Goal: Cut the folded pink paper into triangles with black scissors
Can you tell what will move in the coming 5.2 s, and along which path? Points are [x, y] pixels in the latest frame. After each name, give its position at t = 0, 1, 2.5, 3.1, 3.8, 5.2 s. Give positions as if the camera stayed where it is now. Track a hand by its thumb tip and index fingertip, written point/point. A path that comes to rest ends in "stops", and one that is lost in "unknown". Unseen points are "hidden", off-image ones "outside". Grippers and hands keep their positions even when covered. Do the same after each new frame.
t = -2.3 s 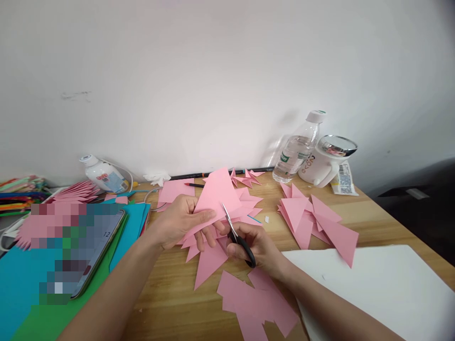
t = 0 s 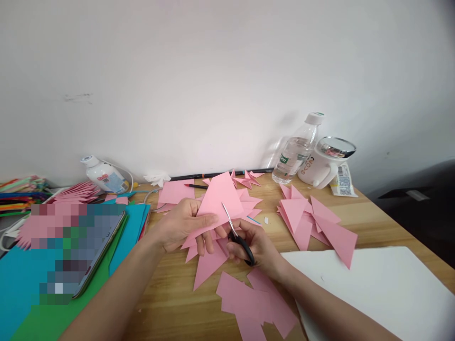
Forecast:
folded pink paper triangle: [216, 207] [217, 215] [217, 219] [217, 222] [221, 225] [220, 226]
left hand: [225, 220]/[223, 236] [220, 207]/[200, 221] [220, 210]/[208, 226] [217, 207]/[200, 221] [220, 210]/[202, 224] [220, 209]/[206, 226]
right hand: [227, 248]/[229, 239] [225, 252]/[231, 240] [226, 247]/[230, 241] [223, 250]/[231, 242] [224, 255]/[227, 241] [232, 252]/[236, 251]

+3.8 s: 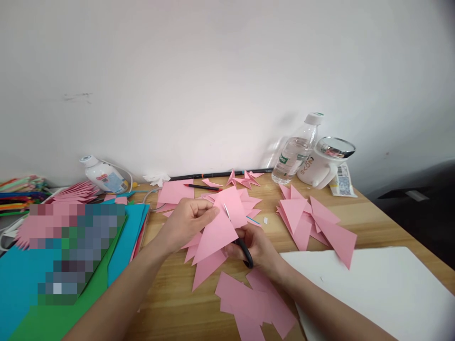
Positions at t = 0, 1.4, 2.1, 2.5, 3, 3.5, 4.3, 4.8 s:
folded pink paper triangle: [220, 225] [220, 226] [221, 226] [220, 236] [220, 241] [220, 243] stops
right hand: [223, 255]/[226, 242] [231, 252]/[235, 251] [224, 251]/[231, 247] [225, 258]/[228, 237] [226, 256]/[233, 237] [225, 255]/[238, 240] [223, 254]/[232, 239] [224, 258]/[231, 242]

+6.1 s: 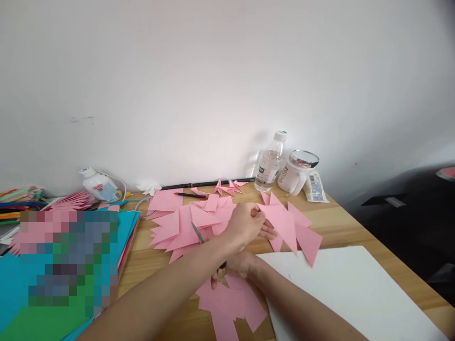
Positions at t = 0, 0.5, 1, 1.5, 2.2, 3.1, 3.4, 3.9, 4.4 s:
black-handled scissors: [204, 242] [238, 219] [250, 215] [250, 215] [244, 216] [237, 217] [237, 217] [234, 217] [231, 219]
pink paper offcut strip: [212, 203] [212, 203] [222, 204] [221, 272] stops
folded pink paper with pointed flap: hidden hidden hidden hidden hidden [176, 228] [178, 227] [183, 226] [179, 191]
left hand: [266, 217]/[271, 219] [207, 194]/[200, 191] [215, 214]/[213, 212] [204, 224]/[210, 215] [213, 227]/[217, 208] [178, 225]/[170, 209] [175, 224]/[170, 202] [185, 228]/[178, 206] [179, 196]/[178, 196]
right hand: [206, 264]/[214, 270] [233, 212]/[228, 215] [247, 206]/[244, 214] [248, 207]/[245, 215] [238, 209]/[239, 212] [231, 212]/[233, 213] [230, 212]/[232, 213] [227, 213]/[230, 211] [220, 220]/[227, 212]

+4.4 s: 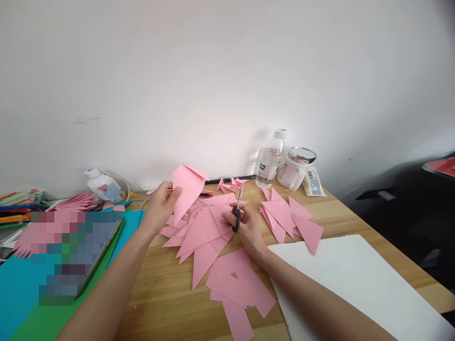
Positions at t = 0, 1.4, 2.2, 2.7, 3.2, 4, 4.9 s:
black-handled scissors: [237, 213] [219, 230] [219, 232] stops
folded pink paper with pointed flap: [187, 188] [204, 198] [203, 201] stops
left hand: [187, 192]/[185, 192] [208, 210]/[208, 219] [206, 213]/[210, 219] [200, 218]/[208, 224] stops
right hand: [227, 214]/[232, 207] [213, 237]/[209, 227] [215, 238]/[211, 233] [215, 239]/[213, 236] [214, 242]/[212, 237] [214, 243]/[213, 238] [213, 245]/[218, 242]

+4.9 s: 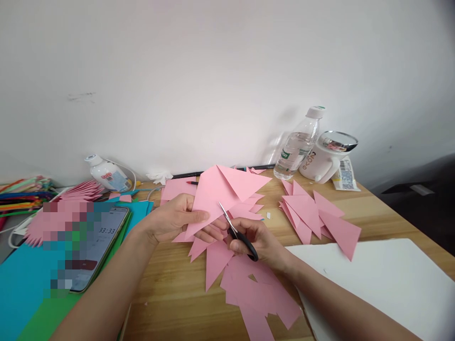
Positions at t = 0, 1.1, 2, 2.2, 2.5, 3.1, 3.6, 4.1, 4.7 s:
folded pink paper with pointed flap: [216, 197] [218, 199] [217, 199] [217, 199] [217, 199] [219, 204] [218, 204] [218, 205] [221, 210]
left hand: [214, 218]/[226, 222] [216, 209]/[221, 222] [217, 210]/[223, 222] [216, 210]/[223, 222] [216, 210]/[223, 222] [220, 215]/[226, 227] [220, 215]/[225, 227] [216, 206]/[218, 215] [219, 211]/[207, 223]
right hand: [231, 247]/[236, 243] [230, 245]/[222, 230] [231, 246]/[223, 233] [230, 247]/[225, 235] [229, 246]/[226, 235] [228, 247]/[230, 238] [229, 246]/[233, 242] [229, 245]/[231, 238] [228, 248]/[237, 241]

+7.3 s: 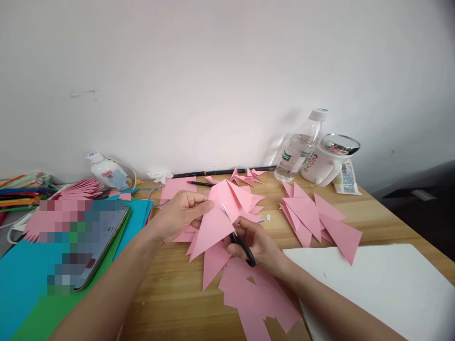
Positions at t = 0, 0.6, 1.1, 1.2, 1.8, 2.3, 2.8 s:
folded pink paper with pointed flap: [221, 213] [225, 218] [227, 219] [226, 219] [226, 219] [224, 220] [229, 223]

